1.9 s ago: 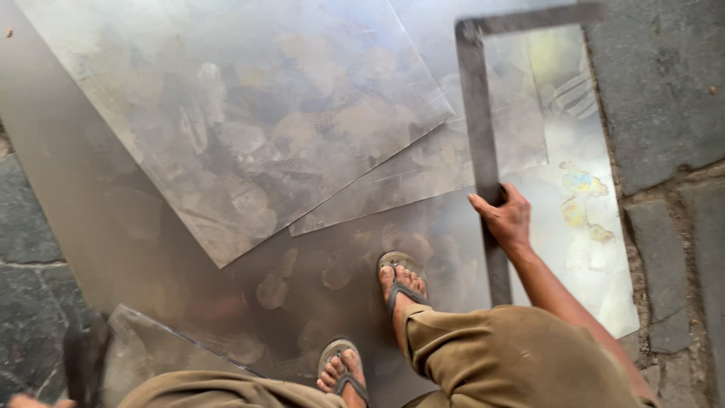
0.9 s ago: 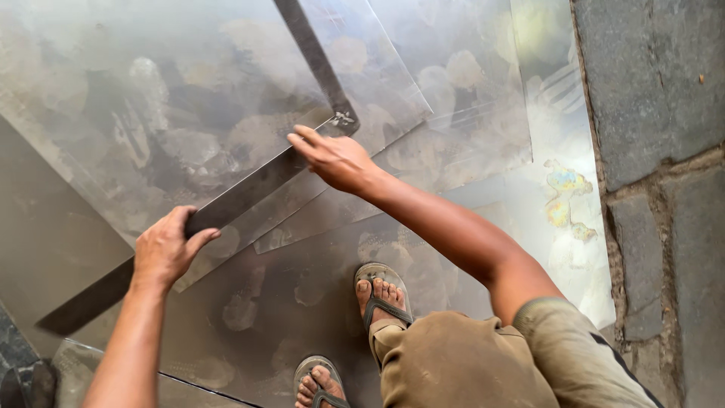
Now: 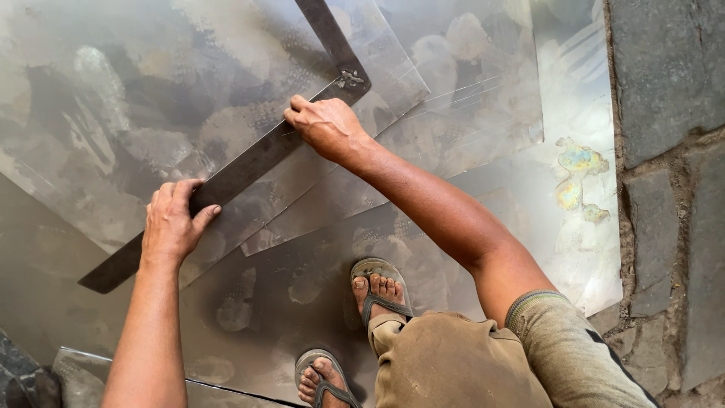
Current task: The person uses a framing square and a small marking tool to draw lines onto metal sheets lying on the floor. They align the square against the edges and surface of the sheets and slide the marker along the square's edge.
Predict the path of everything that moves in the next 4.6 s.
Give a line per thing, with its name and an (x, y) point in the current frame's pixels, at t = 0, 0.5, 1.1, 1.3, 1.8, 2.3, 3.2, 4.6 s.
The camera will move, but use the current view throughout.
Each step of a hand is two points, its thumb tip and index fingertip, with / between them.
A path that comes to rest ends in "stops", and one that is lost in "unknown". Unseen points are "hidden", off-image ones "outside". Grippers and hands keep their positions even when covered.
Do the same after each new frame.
dark steel framing square: (247, 168) (241, 172) (233, 174) (232, 177) (242, 172) (237, 179) (233, 177) (236, 173)
small yellow and black marking knife: hidden hidden hidden (314, 277) (314, 266) (310, 252) (286, 166) (341, 88)
right hand: (309, 123)/(299, 117) (300, 188)/(280, 178) (319, 287)/(305, 280) (323, 281)/(313, 273) (323, 271)/(311, 263) (320, 260)/(307, 251) (291, 170)/(287, 163) (325, 113)/(331, 94)

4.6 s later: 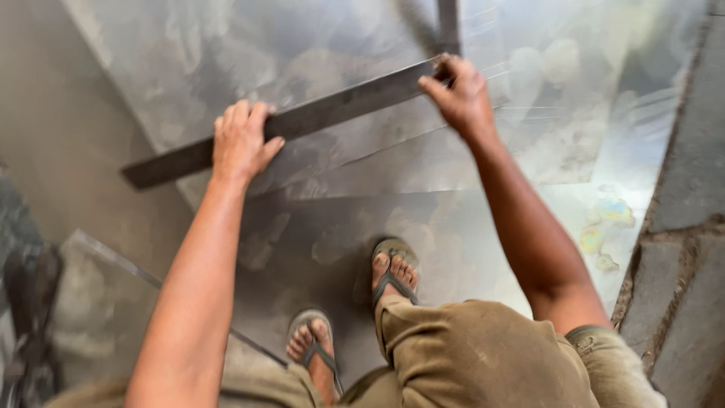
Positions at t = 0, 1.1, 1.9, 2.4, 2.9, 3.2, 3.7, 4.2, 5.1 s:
dark steel framing square: (312, 117) (318, 128) (319, 130) (323, 129) (319, 130) (318, 132) (359, 143) (255, 102) (288, 128)
small yellow and black marking knife: (442, 73) (467, 53) (388, 131) (391, 158) (387, 128) (374, 179) (380, 217) (364, 193) (385, 180)
left hand: (281, 144)/(270, 115) (283, 152)/(276, 121) (286, 157)/(277, 129) (289, 157)/(279, 129) (288, 157)/(278, 129) (286, 162)/(276, 133) (309, 188)/(292, 164) (324, 146)/(302, 149) (260, 130)/(267, 96)
right hand: (418, 90)/(428, 76) (454, 63)/(463, 48) (392, 138)/(393, 128) (399, 146)/(395, 144) (391, 136)/(389, 128) (375, 192)/(372, 185) (364, 226)/(368, 207) (352, 212)/(368, 180) (376, 190)/(389, 164)

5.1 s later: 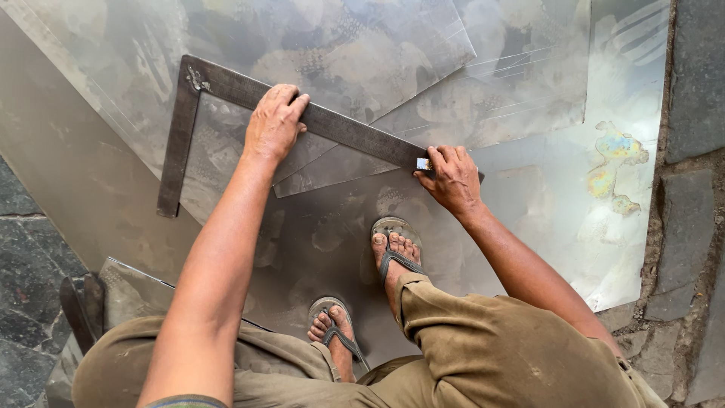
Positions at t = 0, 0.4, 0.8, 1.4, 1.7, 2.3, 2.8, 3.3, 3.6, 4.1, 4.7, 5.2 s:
dark steel framing square: (328, 125) (329, 125) (327, 122) (329, 124) (327, 119) (331, 117) (376, 181) (369, 111) (368, 115) (369, 112) (381, 100) (380, 96)
small yellow and black marking knife: (427, 164) (425, 169) (425, 168) (390, 115) (341, 112) (401, 146) (398, 174) (392, 91) (387, 96) (389, 92) (380, 130) (349, 152)
left hand: (301, 130)/(306, 96) (303, 131)/(307, 96) (302, 128)/(308, 95) (313, 103)/(304, 100) (318, 100)/(308, 103) (313, 108)/(316, 89) (354, 187)/(342, 178) (261, 156)/(260, 161) (258, 154)/(257, 153) (256, 165)/(259, 150) (251, 174)/(253, 163) (246, 173)/(250, 162)
right hand: (419, 175)/(430, 148) (419, 176)/(430, 151) (419, 178)/(431, 150) (398, 126)/(394, 113) (369, 125)/(346, 107) (403, 169)/(416, 145) (404, 189)/(404, 164) (398, 117)/(394, 90) (392, 118)/(388, 89) (396, 116)/(388, 84) (390, 131)/(377, 121) (356, 153)/(353, 147)

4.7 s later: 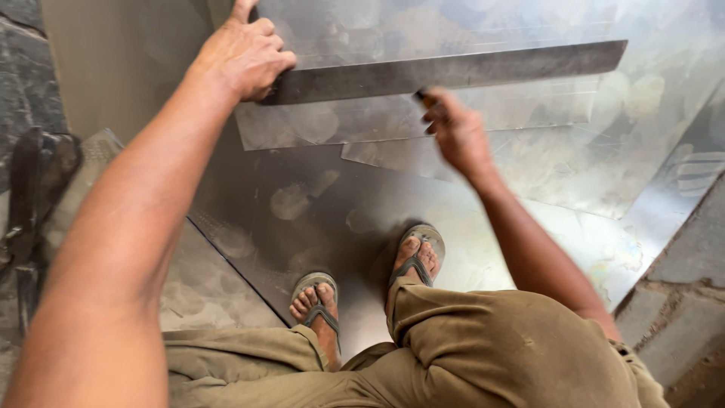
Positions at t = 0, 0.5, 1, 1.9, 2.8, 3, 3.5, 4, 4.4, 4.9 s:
dark steel framing square: (436, 74) (435, 71) (432, 79) (434, 79) (412, 74) (411, 88) (406, 103) (400, 105) (420, 103) (423, 104)
small yellow and black marking knife: (426, 100) (384, 107) (384, 106) (389, 130) (443, 57) (446, 75) (447, 92) (422, 95) (359, 138) (357, 137)
left hand: (268, 78)/(275, 67) (264, 73)/(273, 65) (266, 67)/(274, 66) (266, 72)/(276, 66) (262, 78)/(268, 74) (271, 85)/(274, 86) (276, 100)/(276, 105) (278, 103)/(277, 109) stops
right hand: (435, 106)/(427, 90) (391, 111)/(390, 104) (390, 112)/(388, 106) (390, 126)/(383, 121) (443, 87)/(455, 57) (442, 102)/(454, 68) (439, 118)/(451, 84) (422, 114)/(426, 93) (366, 144)/(363, 132) (362, 141)/(359, 133)

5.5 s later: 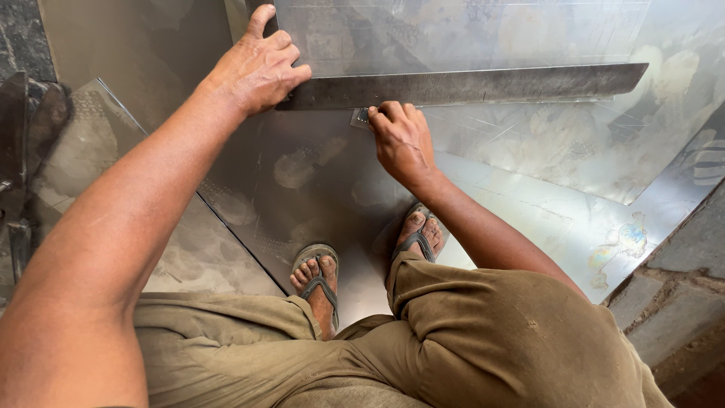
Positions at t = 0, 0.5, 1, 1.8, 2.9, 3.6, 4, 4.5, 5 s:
dark steel framing square: (442, 87) (445, 80) (444, 93) (437, 74) (434, 79) (441, 80) (474, 44) (467, 48) (482, 26)
small yellow and black marking knife: (366, 116) (364, 108) (488, 74) (478, 13) (474, 14) (479, 13) (395, 107) (385, 126) (411, 94)
left hand: (286, 72)/(288, 77) (289, 72)/(292, 77) (288, 94)/(292, 94) (382, 163)/(358, 138) (385, 166)/(363, 139) (379, 163)/(372, 137) (383, 149)/(374, 159) stops
right hand: (373, 121)/(367, 111) (375, 120)/(371, 109) (476, 111)/(494, 69) (491, 32)/(479, 4) (488, 29)/(474, 8) (495, 23)/(476, 8) (410, 101)/(391, 105) (406, 115)/(385, 117) (421, 87)/(402, 93)

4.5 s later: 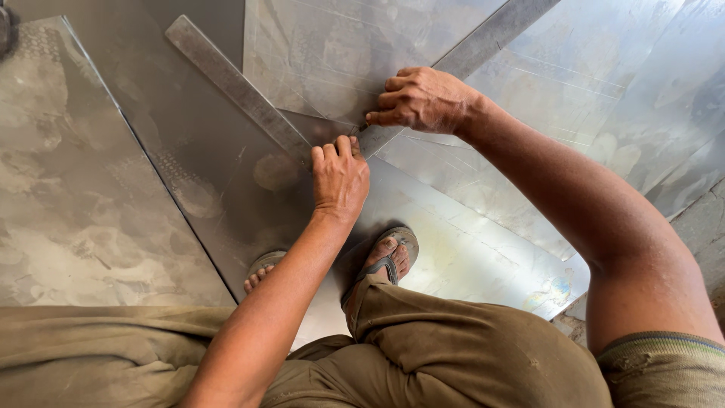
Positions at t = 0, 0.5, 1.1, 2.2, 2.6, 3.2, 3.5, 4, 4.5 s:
dark steel framing square: (464, 59) (485, 40) (429, 85) (432, 173) (447, 261) (470, 392) outside stops
large black metal shears: (5, 32) (5, 32) (5, 32) (5, 32) (5, 32) (5, 32) (5, 32) (5, 32) (71, 255)
small yellow and black marking knife: (366, 122) (401, 94) (436, 59) (473, 202) (492, 266) (527, 378) outside (541, 321) hidden
left hand: (357, 147)/(346, 157) (358, 143)/(347, 157) (358, 142)/(346, 155) (347, 150)/(355, 145) (349, 230)/(364, 191) (204, 297)/(188, 264) (230, 291)/(221, 272) (160, 252)/(138, 241) (135, 202)/(77, 182)
right hand: (390, 116)/(368, 113) (412, 90)/(392, 91) (443, 59)/(425, 62) (467, 208)/(485, 190) (450, 271)/(463, 273) (502, 370)/(503, 362) outside (528, 319)/(535, 318) (576, 348)/(594, 343)

